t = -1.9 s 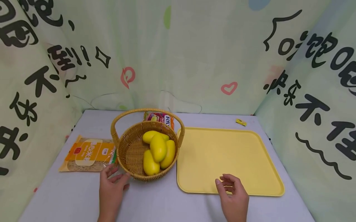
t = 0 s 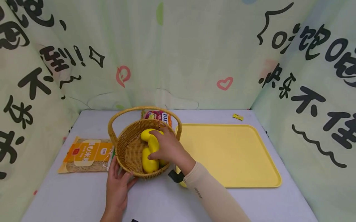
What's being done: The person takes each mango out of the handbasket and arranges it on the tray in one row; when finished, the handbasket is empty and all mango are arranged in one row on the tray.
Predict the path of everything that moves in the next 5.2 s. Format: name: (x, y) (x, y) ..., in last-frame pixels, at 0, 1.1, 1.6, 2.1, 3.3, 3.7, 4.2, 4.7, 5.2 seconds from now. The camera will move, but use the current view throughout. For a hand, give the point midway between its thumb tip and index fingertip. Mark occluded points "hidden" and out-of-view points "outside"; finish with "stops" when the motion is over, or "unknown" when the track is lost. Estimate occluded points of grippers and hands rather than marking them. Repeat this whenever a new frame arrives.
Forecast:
yellow mango: (155, 145) (154, 148) (159, 150) (168, 155) (196, 157) (196, 157) (191, 157) (188, 158) (187, 159)
right hand: (155, 143) (155, 149) (159, 152) (169, 158) (198, 158) (196, 159) (189, 159) (187, 160) (186, 161)

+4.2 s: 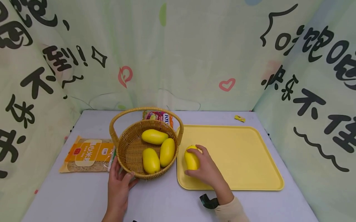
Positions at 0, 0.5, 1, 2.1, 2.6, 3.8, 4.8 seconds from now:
yellow mango: (192, 158) (189, 161) (188, 162) (186, 169) stops
right hand: (191, 160) (189, 162) (187, 163) (197, 159) (188, 155) (150, 155) (150, 165)

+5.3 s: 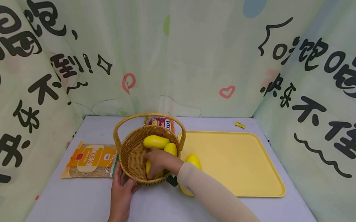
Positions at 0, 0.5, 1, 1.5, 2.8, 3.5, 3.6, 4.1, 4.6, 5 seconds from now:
yellow mango: (152, 167) (150, 164) (151, 160) (162, 162) (204, 172) (218, 173) (218, 172) (214, 168) (210, 170) (211, 170)
right hand: (152, 169) (150, 163) (153, 159) (165, 159) (206, 169) (219, 168) (218, 168) (213, 167) stops

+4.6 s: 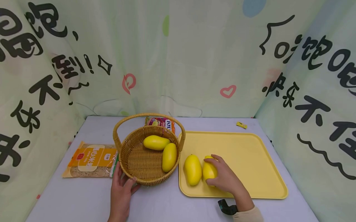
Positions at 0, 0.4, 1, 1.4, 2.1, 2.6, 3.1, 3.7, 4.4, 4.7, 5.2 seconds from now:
yellow mango: (170, 157) (170, 157) (170, 157) (170, 157) (170, 157) (170, 157) (170, 157) (166, 162) (164, 163) (160, 162) (154, 158)
right hand: (210, 169) (211, 167) (211, 168) (215, 161) (191, 161) (169, 157) (163, 157) (167, 164) (163, 164) (162, 161) (157, 159)

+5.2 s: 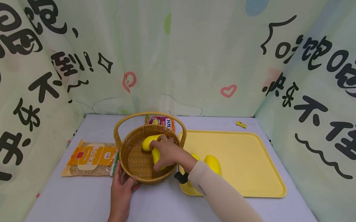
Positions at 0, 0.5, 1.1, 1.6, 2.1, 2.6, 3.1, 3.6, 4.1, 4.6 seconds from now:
yellow mango: (159, 158) (158, 159) (161, 163) (168, 161) (179, 162) (194, 163) (209, 164) (220, 169) (231, 173) (237, 173)
right hand: (158, 158) (158, 160) (161, 163) (168, 165) (179, 166) (192, 166) (207, 167) (218, 172) (228, 175) (233, 174)

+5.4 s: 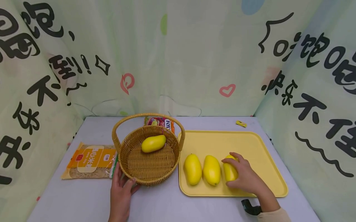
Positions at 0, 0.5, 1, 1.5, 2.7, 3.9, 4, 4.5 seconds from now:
right hand: (228, 171) (226, 171) (226, 172) (232, 168) (183, 172) (154, 154) (154, 153) (151, 152)

